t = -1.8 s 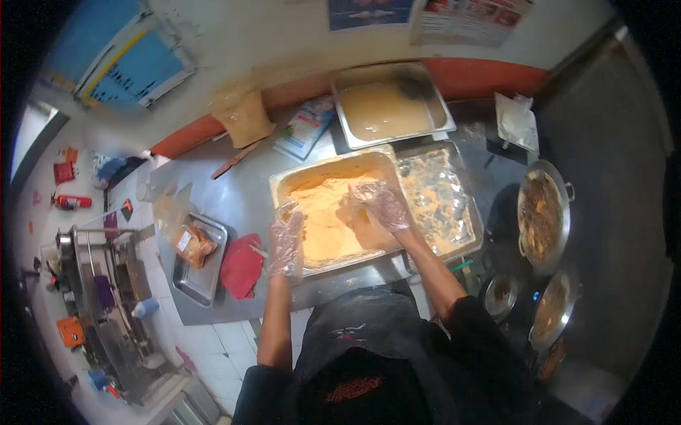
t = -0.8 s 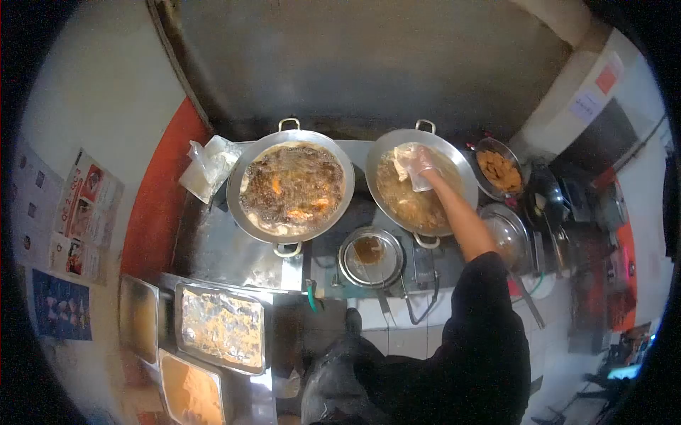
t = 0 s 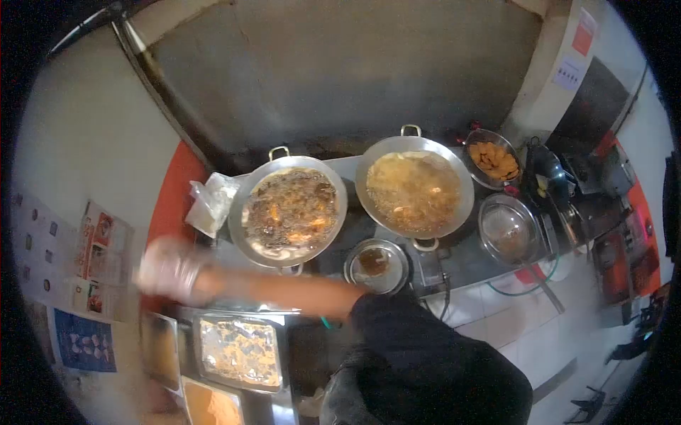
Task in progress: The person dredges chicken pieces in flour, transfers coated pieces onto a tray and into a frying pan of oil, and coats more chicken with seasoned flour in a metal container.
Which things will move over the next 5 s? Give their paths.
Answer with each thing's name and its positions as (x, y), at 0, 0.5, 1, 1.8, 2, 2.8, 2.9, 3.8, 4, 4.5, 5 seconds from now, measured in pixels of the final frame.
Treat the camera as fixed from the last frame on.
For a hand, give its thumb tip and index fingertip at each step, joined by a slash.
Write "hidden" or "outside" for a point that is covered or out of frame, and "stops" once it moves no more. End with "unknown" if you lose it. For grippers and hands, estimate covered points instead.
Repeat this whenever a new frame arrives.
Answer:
left hand: (220, 397)/(211, 398) outside (216, 420)/(216, 416) (209, 421)/(212, 419) (205, 419)/(210, 420) (205, 414)/(213, 417) (212, 416)/(217, 418) (206, 420)/(209, 417) (212, 417)/(214, 416) stops
right hand: (159, 284)/(167, 281) outside outside outside outside outside outside outside outside outside outside

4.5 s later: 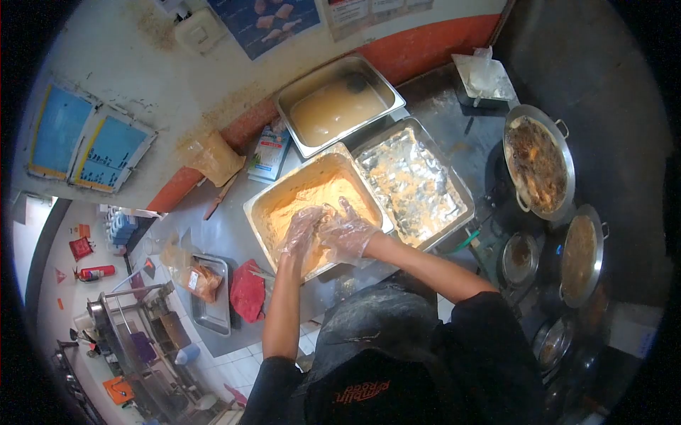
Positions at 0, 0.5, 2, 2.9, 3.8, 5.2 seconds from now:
foil-lined metal tray: (412, 186) (412, 186) (416, 192) (312, 162) (297, 164) (489, 67)
left hand: (318, 213)/(323, 214) (314, 212)/(317, 215) (300, 220)/(293, 204) (278, 241)/(250, 223) (261, 240)/(256, 224) (297, 124)/(296, 125)
right hand: (334, 249)/(326, 235) (333, 254)/(319, 242) (449, 228)/(455, 223) (385, 140)/(372, 101) (372, 140)/(343, 112) (468, 71)/(467, 79)

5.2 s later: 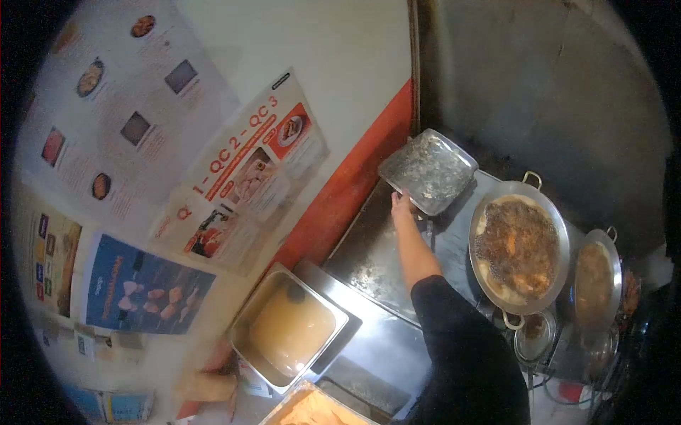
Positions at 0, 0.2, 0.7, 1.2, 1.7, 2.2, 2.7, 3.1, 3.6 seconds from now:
foil-lined metal tray: (428, 171) (415, 176) stops
left hand: (259, 368)/(259, 361) (256, 363)/(258, 357) (256, 396)/(257, 390) outside outside outside outside outside outside
right hand: (406, 190)/(409, 195) (402, 204)/(405, 205) (413, 211)/(412, 214) (408, 213)/(409, 214) outside outside outside (293, 424)/(302, 420) outside

